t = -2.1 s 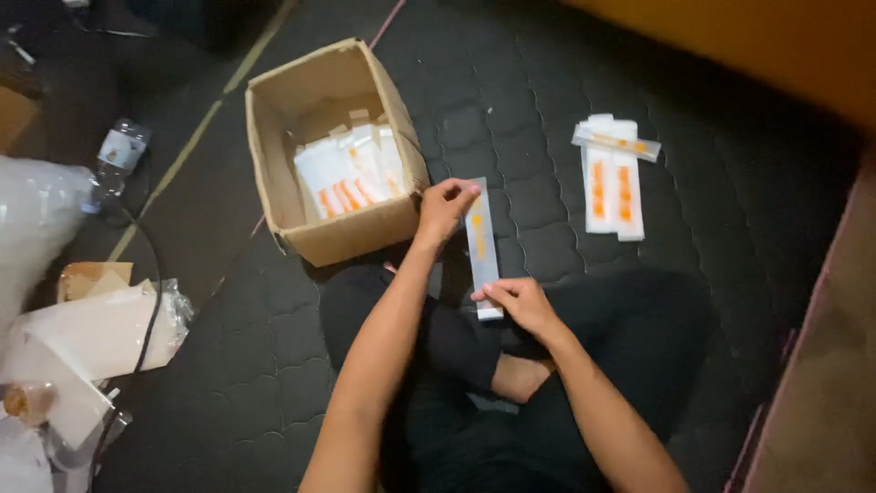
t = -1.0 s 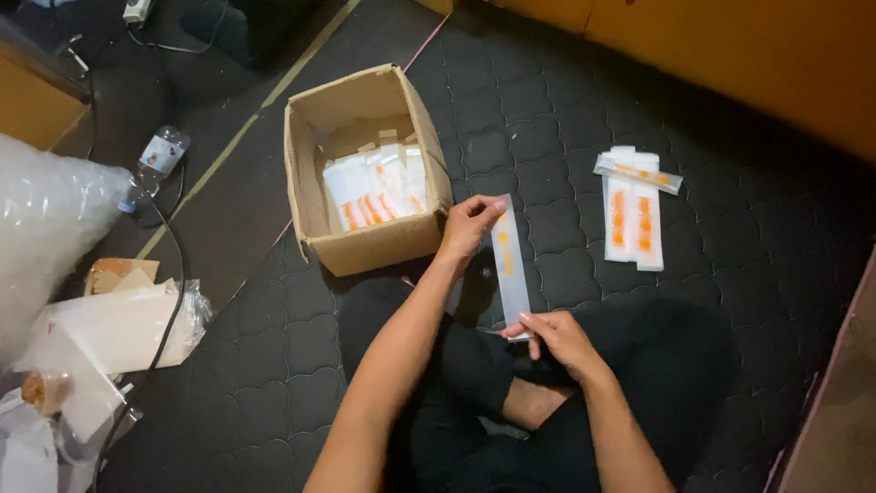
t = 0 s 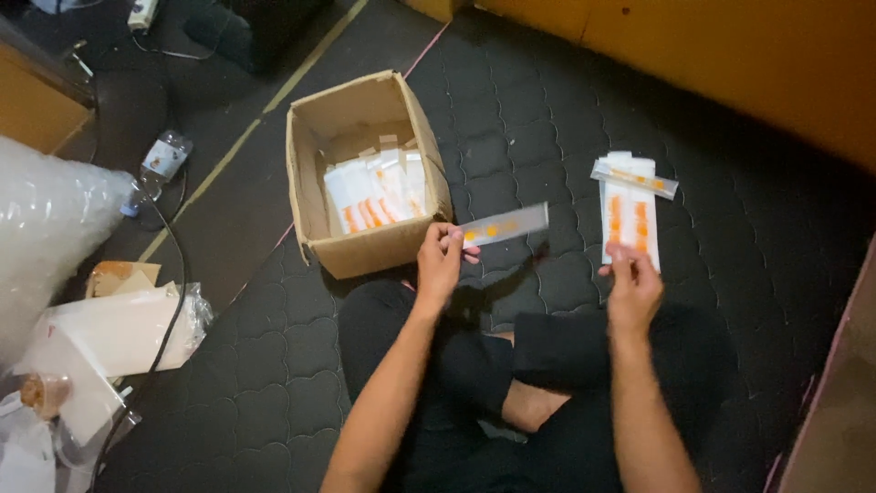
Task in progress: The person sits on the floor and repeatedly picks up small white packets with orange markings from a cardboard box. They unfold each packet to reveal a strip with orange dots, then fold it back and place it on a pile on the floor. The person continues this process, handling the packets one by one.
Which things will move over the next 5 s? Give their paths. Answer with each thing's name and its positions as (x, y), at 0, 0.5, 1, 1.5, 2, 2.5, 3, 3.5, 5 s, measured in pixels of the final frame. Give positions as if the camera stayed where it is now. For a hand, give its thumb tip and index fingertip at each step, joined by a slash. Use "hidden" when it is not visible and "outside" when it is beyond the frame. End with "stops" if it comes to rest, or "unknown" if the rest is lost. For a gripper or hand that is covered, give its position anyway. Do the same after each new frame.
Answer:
translucent packet with orange print: (498, 227) (523, 246) (535, 241) (536, 245) (539, 261) (538, 267) (507, 283) (503, 263) (497, 256)
left hand: (458, 231)/(460, 229) (476, 249)/(480, 241) (473, 244)/(477, 243) (478, 248)/(480, 246) (489, 287)/(496, 287) (495, 312)/(497, 275) (503, 258)/(501, 277) (513, 244)/(514, 262) (483, 203)/(501, 202)
right hand: (617, 250)/(611, 249) (477, 267)/(479, 235) (566, 249)/(562, 223) (581, 247)/(586, 226) (579, 246)/(590, 223) (568, 246)/(567, 232) (515, 279)/(498, 279) (506, 268)/(498, 262) (502, 314)/(496, 305)

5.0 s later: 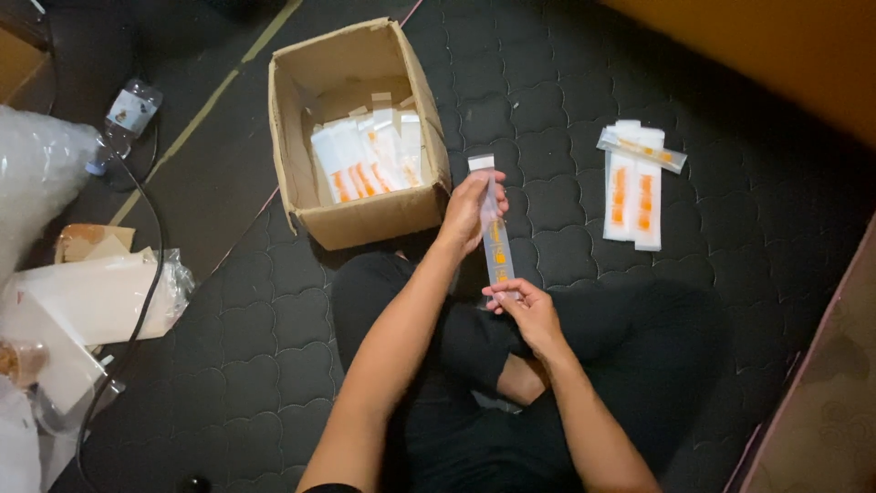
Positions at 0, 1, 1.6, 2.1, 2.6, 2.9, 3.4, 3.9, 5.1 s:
translucent packet with orange print: (494, 233) (497, 233) (541, 233) (546, 217) (531, 212) (527, 212) (527, 211) (529, 215) (520, 237)
left hand: (482, 175)/(501, 174) (495, 178)/(512, 173) (474, 227)/(474, 221) (481, 230)/(479, 229) (468, 222)/(466, 221) (464, 217)/(463, 217) (463, 216)/(461, 216) (463, 224)/(462, 224) (506, 169)/(509, 169)
right hand: (496, 294)/(491, 284) (493, 298)/(482, 297) (594, 244)/(590, 245) (462, 260)/(479, 216) (588, 226)/(594, 196) (586, 227)/(591, 199) (580, 225)/(592, 201) (583, 220)/(592, 203) (533, 276)/(514, 281)

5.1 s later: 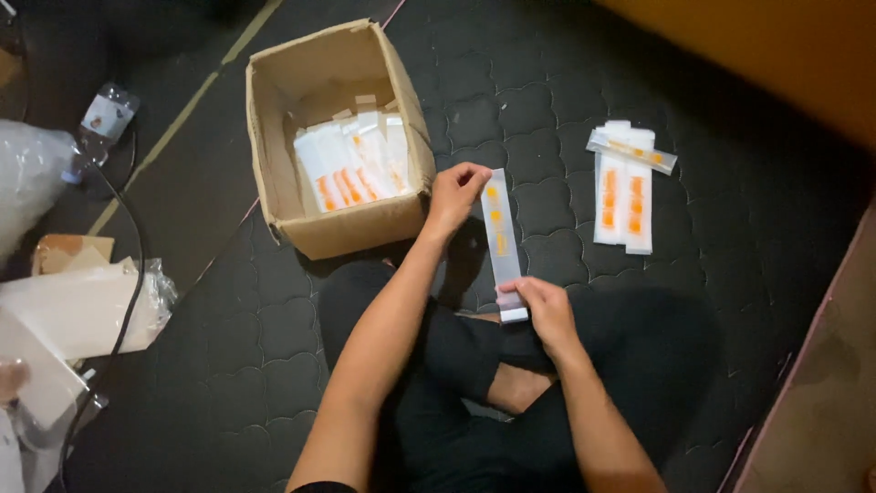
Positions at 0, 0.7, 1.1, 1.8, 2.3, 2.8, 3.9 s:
translucent packet with orange print: (502, 244) (500, 250) (498, 253) (532, 233) (495, 226) (493, 241) (491, 245)
left hand: (487, 174)/(490, 175) (491, 178)/(493, 178) (488, 182)/(491, 179) (500, 248)/(506, 243) (506, 188)/(516, 192) (496, 178)/(507, 180) (486, 183)/(502, 184)
right hand: (515, 284)/(496, 290) (509, 291)/(492, 293) (511, 302)/(492, 298) (541, 192)/(526, 198) (484, 226)/(479, 229) (498, 306)/(487, 295) (498, 309)/(487, 298)

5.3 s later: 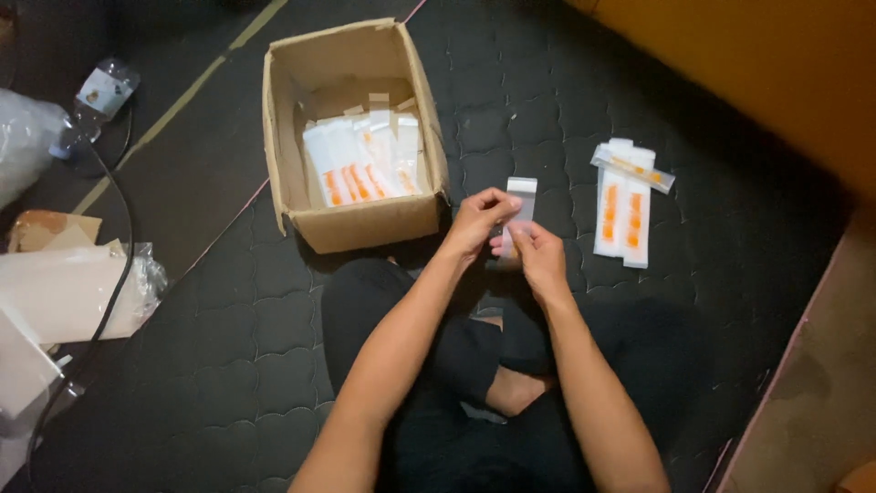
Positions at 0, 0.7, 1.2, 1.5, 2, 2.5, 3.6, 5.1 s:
translucent packet with orange print: (516, 225) (519, 244) (525, 212) (545, 202) (544, 202) (559, 199) (582, 197) hidden
narrow bundle of clear orange-printed packets: (634, 168) (634, 168) (634, 157) (608, 145) (598, 154) (617, 134) (601, 156) (602, 160)
left hand: (520, 206)/(518, 204) (518, 222)/(523, 216) (521, 195)/(522, 190) (541, 189)/(543, 189) (539, 191)/(540, 190) (549, 179)/(546, 178) (606, 186)/(562, 166) (293, 131)/(286, 115)
right hand: (498, 225)/(494, 231) (517, 292)/(505, 284) (645, 179)/(656, 159) (616, 150)/(622, 133) (608, 181)/(616, 163) (628, 164)/(638, 145) (611, 186)/(617, 173) (328, 142)/(328, 129)

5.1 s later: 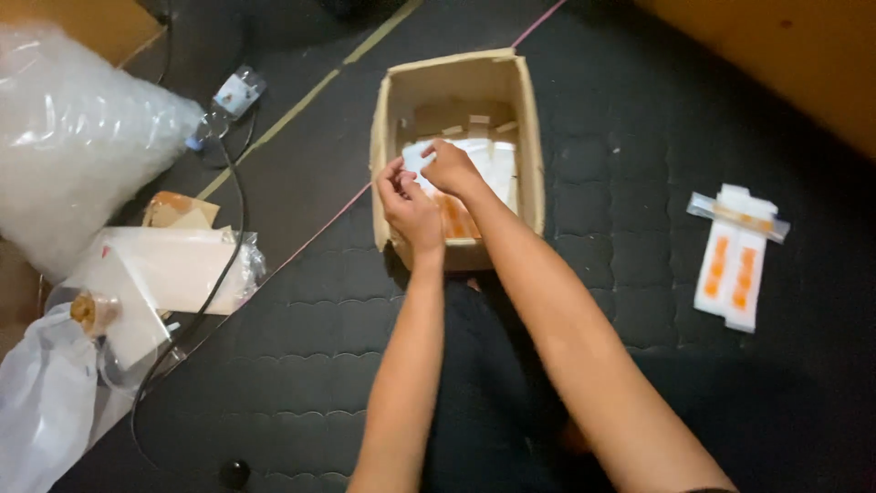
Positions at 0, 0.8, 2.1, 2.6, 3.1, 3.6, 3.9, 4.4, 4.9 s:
translucent packet with orange print: hidden (443, 171) (412, 187) (408, 187) (406, 169) (571, 243) (571, 252) (606, 236) (616, 268)
left hand: (405, 171)/(401, 156) (387, 183)/(383, 170) (410, 186)/(416, 185) (416, 182)/(413, 183) (411, 169)/(409, 173) (566, 221)/(567, 220) (566, 224)/(549, 229) (550, 232)/(552, 227) (562, 250)/(561, 247)
right hand: (423, 173)/(425, 160) (456, 180)/(456, 179) outside outside outside (557, 254)/(564, 246) (588, 284)/(591, 281) (652, 245)/(633, 253) (580, 281)/(581, 245)

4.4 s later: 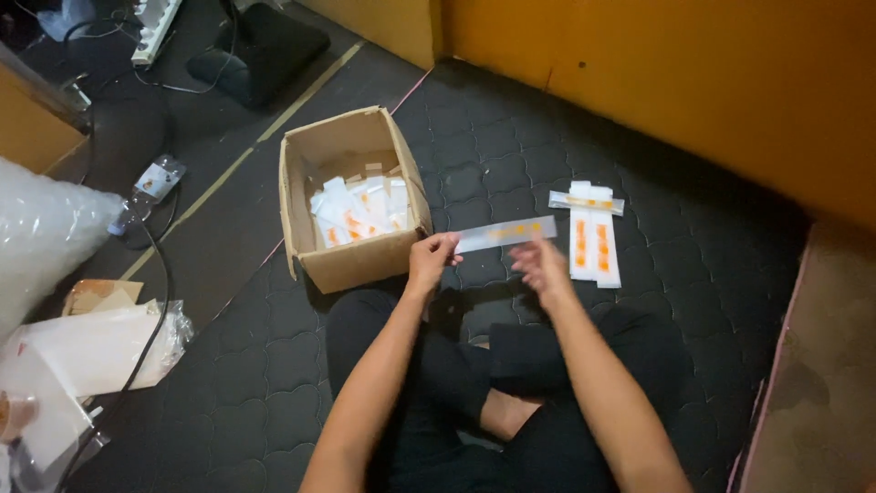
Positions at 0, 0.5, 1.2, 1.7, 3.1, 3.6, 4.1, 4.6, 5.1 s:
translucent packet with orange print: (501, 234) (515, 259) (505, 246) (504, 245) (481, 273) (480, 272) (504, 252) (509, 244) (504, 264)
left hand: (456, 238)/(458, 235) (472, 255)/(472, 254) (456, 244)/(456, 245) (457, 244)/(456, 245) (477, 216)/(478, 220) (475, 217)/(476, 220) (474, 221)/(475, 220) (454, 252)/(455, 249) (473, 265)/(474, 260)
right hand: (537, 235)/(528, 246) (482, 269)/(479, 242) (564, 248)/(552, 230) (566, 249)/(552, 230) (491, 302)/(473, 313) (488, 298)/(476, 309) (517, 287)/(522, 287) (546, 260)/(580, 249) (479, 283)/(485, 253)

